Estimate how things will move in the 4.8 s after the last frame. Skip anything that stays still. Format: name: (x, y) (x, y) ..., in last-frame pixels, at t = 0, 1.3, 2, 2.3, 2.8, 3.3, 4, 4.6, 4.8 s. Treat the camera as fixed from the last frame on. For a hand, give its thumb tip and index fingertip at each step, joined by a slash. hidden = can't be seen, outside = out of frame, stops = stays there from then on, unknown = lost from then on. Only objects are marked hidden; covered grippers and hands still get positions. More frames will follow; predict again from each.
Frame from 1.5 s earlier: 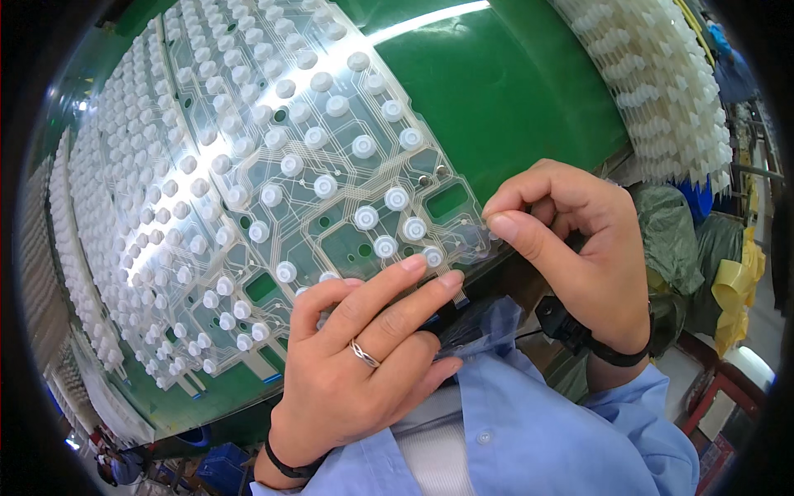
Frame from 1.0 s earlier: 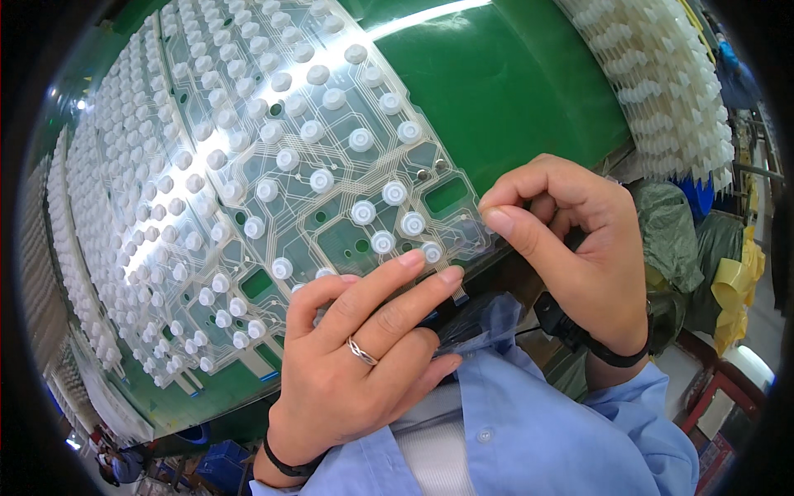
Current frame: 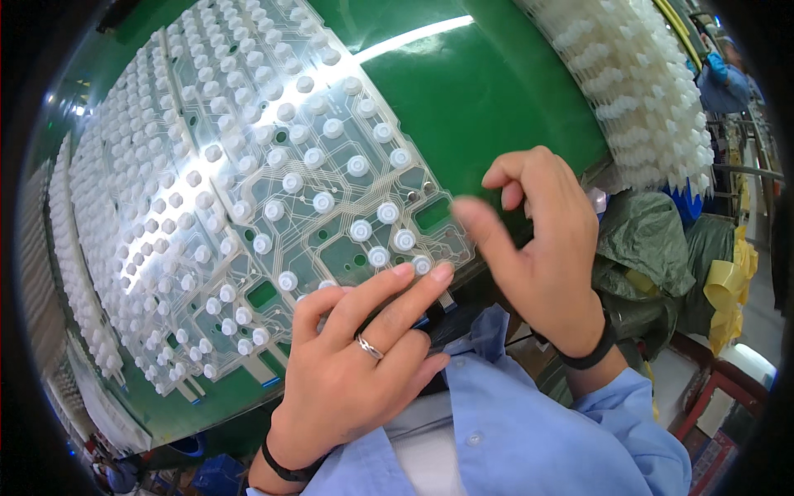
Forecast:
transparent plastic backing sheet: (453, 332) (368, 396) (371, 388) (370, 388) (369, 389) (369, 387) (369, 388) (339, 439) (345, 426)
small clear tape strip: hidden (419, 287) (317, 283) (316, 279) (319, 276) (314, 278) (314, 273) hidden hidden
left hand: (430, 362)/(402, 360) (347, 415)/(311, 414) (350, 414)/(315, 409) unknown
right hand: (477, 203)/(495, 180) (438, 273)/(424, 252) (339, 275)/(332, 270) (339, 274)/(334, 269) (340, 271)/(336, 265) (336, 275)/(333, 268) (343, 276)/(324, 263) (370, 425)/(344, 407) (380, 436)/(356, 434)

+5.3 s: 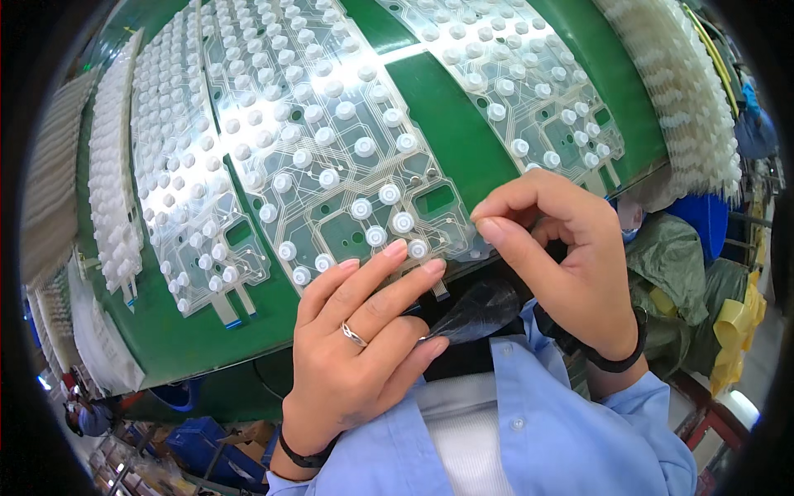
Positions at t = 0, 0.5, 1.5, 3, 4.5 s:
clear keyboard membrane with white domes: (310, 114) (310, 114) (310, 114) (330, 76) (562, 45)
clear keyboard membrane with white domes: (177, 167) (177, 167) (177, 167) (177, 167) (273, 115)
transparent plastic backing sheet: (471, 315) (469, 318) (470, 319) (388, 394) (376, 339)
small clear tape strip: (469, 238) (450, 237) (450, 232) hidden hidden
left hand: (434, 341)/(406, 340) (438, 351)/(402, 346) (444, 354)/(402, 347) (341, 400)/(324, 390) (351, 353)/(309, 348)
right hand: (490, 229)/(484, 221) (477, 224)/(471, 220) (480, 235)/(470, 216) (449, 265)/(398, 222) (487, 269)/(487, 256)

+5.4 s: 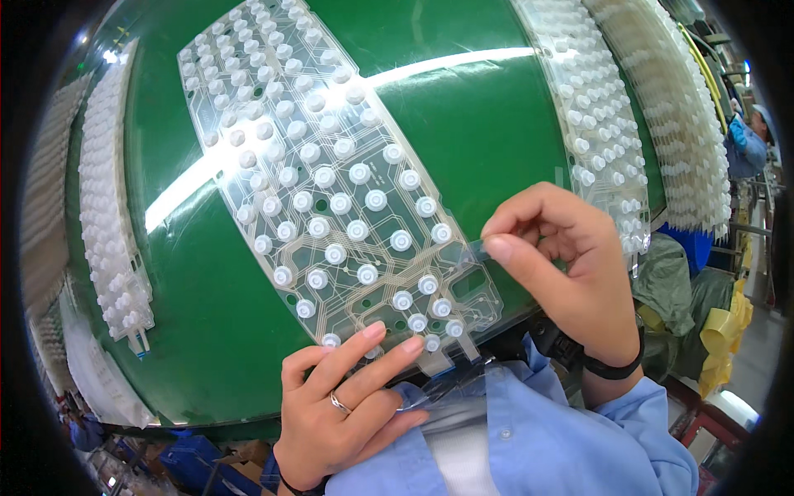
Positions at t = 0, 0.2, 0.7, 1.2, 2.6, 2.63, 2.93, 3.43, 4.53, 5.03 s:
transparent plastic backing sheet: (447, 387) (449, 385) (446, 387) (446, 390) (454, 417) (456, 415) (472, 432) (485, 370) (484, 369) (480, 366)
small clear tape strip: (469, 254) (451, 302) (459, 269) (455, 266) (460, 236) stops
small clear tape strip: hidden hidden hidden hidden hidden hidden hidden (500, 303) (476, 296) (474, 306)
left hand: (423, 417)/(374, 414) (421, 412)/(374, 416) (426, 414)/(372, 416) (429, 417)/(372, 417) (456, 428)/(425, 413) (455, 425)/(426, 412) (477, 433)/(440, 423) (473, 396)/(438, 396) (468, 395)/(428, 395) (463, 397)/(425, 397)
right hand: (493, 249)/(492, 240) (471, 281)/(462, 269) (488, 259)/(486, 254) (484, 261)/(481, 256) (485, 407)/(475, 392) (484, 407)/(475, 391) (491, 430)/(487, 418) (518, 291)/(517, 286) (504, 288)/(498, 280) (504, 304)/(495, 301)

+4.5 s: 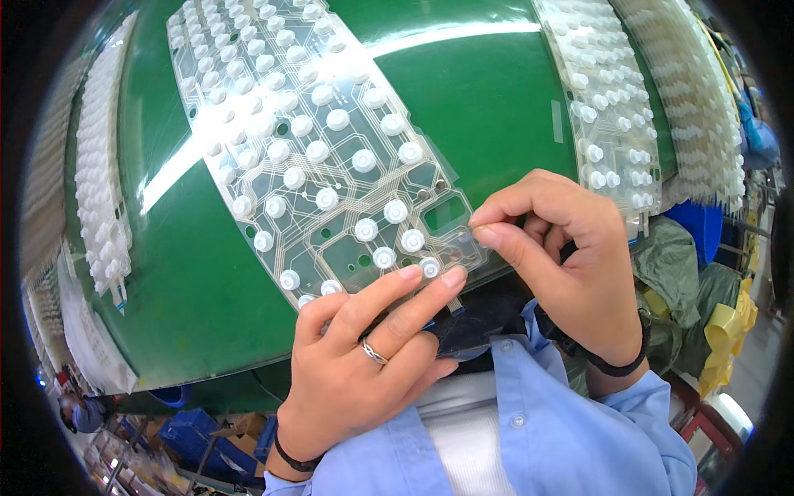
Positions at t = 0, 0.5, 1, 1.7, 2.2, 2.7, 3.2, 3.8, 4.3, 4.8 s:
transparent plastic backing sheet: (471, 332) (467, 328) (461, 322) (76, 371) hidden hidden hidden hidden hidden hidden
left hand: (451, 362)/(406, 358) (446, 364)/(403, 361) (439, 341)/(405, 342) (86, 392)/(82, 394) unknown
right hand: (494, 235)/(487, 224) (494, 255)/(482, 246) (465, 201)/(471, 155) (492, 196)/(492, 180) (480, 192)/(480, 180) (459, 201)/(460, 187) (461, 203)/(463, 184) (460, 201)/(462, 184) (465, 201)/(464, 184) (538, 298)/(529, 294)

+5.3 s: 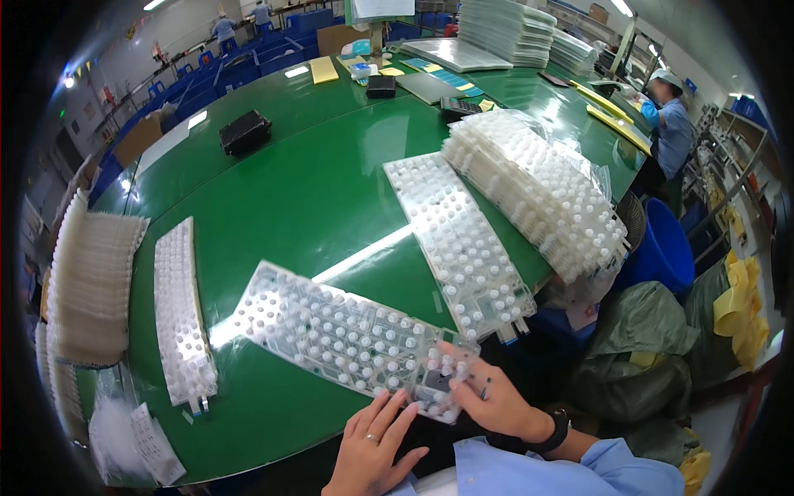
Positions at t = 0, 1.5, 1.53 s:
clear keyboard membrane with white domes: (357, 340) (438, 278) (435, 278)
left hand: (423, 449)/(411, 406) (362, 222)/(350, 186) (359, 226)/(344, 192)
right hand: (452, 383)/(437, 354) (521, 320)/(537, 288) (523, 320)/(536, 285)

